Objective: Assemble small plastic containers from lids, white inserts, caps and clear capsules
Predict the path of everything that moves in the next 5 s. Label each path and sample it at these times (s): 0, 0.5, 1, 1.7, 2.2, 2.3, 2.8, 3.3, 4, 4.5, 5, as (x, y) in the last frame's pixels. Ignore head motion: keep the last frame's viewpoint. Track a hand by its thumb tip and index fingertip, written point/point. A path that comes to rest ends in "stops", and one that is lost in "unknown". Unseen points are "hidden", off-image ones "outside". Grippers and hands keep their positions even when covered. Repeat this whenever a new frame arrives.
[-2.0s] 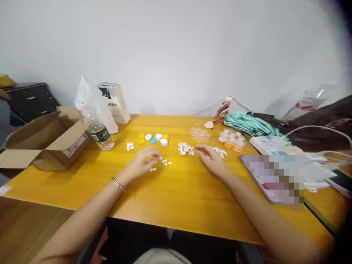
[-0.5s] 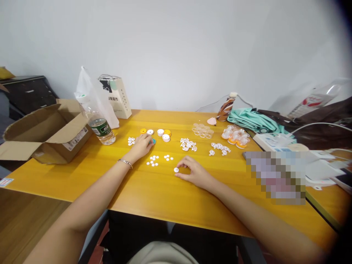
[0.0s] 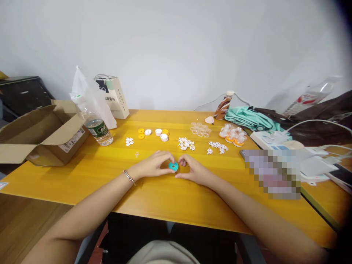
tiny clear plastic piece: (137, 153) (137, 153) (137, 153) (137, 155) (137, 155) (137, 155) (137, 154) (174, 164) (175, 166) (175, 167) hidden
left hand: (174, 173)/(175, 166) (175, 174)/(179, 168) (172, 168)/(175, 163) (132, 153)/(136, 154) (135, 151)/(137, 152) (135, 151)/(137, 152) (139, 149)/(139, 150) (173, 165)/(173, 166) (174, 167)/(175, 168) (173, 167)/(175, 166) (175, 169)/(177, 170)

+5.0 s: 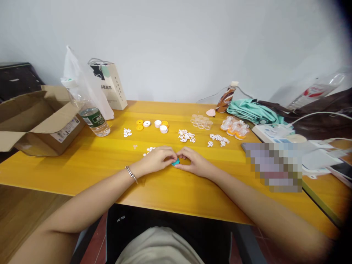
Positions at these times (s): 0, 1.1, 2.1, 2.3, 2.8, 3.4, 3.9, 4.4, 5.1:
left hand: (175, 160)/(177, 162) (172, 163)/(176, 162) (172, 163)/(176, 164) (172, 164)/(175, 164) (170, 163)/(175, 164) (169, 166)/(176, 164) (169, 166)/(175, 166) (165, 153)/(171, 152) (155, 149)/(155, 150)

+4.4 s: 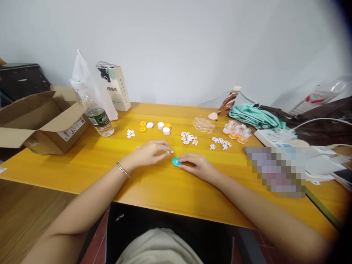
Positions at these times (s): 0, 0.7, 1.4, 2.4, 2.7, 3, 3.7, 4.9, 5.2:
small white insert: hidden (157, 150) (176, 160) (175, 162) (175, 162) (175, 162) (175, 161) (178, 160) (180, 157)
small white insert: hidden hidden hidden (157, 156) (173, 152) (180, 156) (178, 162) (181, 164) (181, 162)
left hand: (169, 154)/(174, 154) (158, 150)/(158, 151) (176, 164)/(176, 163) (157, 156)/(157, 157) (170, 153)/(172, 154) (180, 157)/(179, 155) (177, 167)/(178, 160) (179, 165)/(185, 156) (177, 162)/(189, 152)
right hand: (182, 166)/(177, 162) (178, 168)/(176, 157) (177, 167)/(175, 156) (178, 169)/(175, 156) (181, 159)/(180, 151) (184, 158)/(180, 157) (184, 164)/(179, 164) (184, 161)/(182, 159) (183, 162)/(184, 153)

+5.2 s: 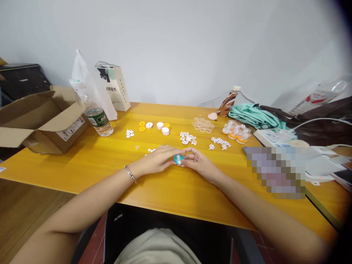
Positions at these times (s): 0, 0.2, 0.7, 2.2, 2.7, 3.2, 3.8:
teal plastic lid: (179, 159) (180, 158) (178, 159) (183, 152) (182, 155) (181, 157) (180, 158)
white plastic cap: (166, 130) (166, 130) (166, 130) (176, 150) (178, 154) (177, 157) (176, 157)
small white insert: (178, 157) (180, 156) (177, 157) (183, 150) hidden hidden hidden
small white insert: (179, 162) (180, 161) (178, 161) (182, 154) hidden hidden hidden
left hand: (175, 162)/(187, 152) (177, 162)/(185, 152) (178, 156)/(176, 156) (175, 154)/(179, 144) (177, 159)/(182, 150) (177, 161)/(181, 153) (177, 160)/(180, 156)

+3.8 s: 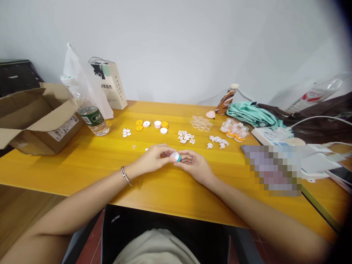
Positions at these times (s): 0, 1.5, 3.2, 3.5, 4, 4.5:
white plastic cap: (174, 157) (173, 156) (168, 168) (168, 168) (168, 159) (171, 154)
left hand: (175, 160)/(178, 155) (174, 160)/(175, 154) (171, 164)/(173, 163) (169, 159)/(172, 157) (170, 164)/(174, 159) (171, 158)/(173, 151)

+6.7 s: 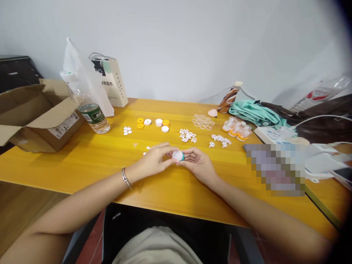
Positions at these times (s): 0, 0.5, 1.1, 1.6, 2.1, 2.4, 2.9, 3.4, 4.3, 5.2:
left hand: (178, 161)/(181, 154) (177, 162)/(178, 159) (176, 163)/(178, 154) (177, 162)/(177, 156) (176, 164)/(178, 158) (174, 163)/(179, 155) (175, 165)/(175, 161) (174, 164)/(177, 160) (178, 162)/(180, 150) (178, 166)/(179, 160)
right hand: (178, 163)/(182, 154) (177, 165)/(180, 157) (177, 164)/(175, 154) (177, 165)/(174, 155) (176, 166)/(174, 156) (177, 164)/(174, 155) (176, 166)/(174, 157) (176, 166)/(175, 157) (185, 150)/(180, 151) (181, 162)/(182, 158)

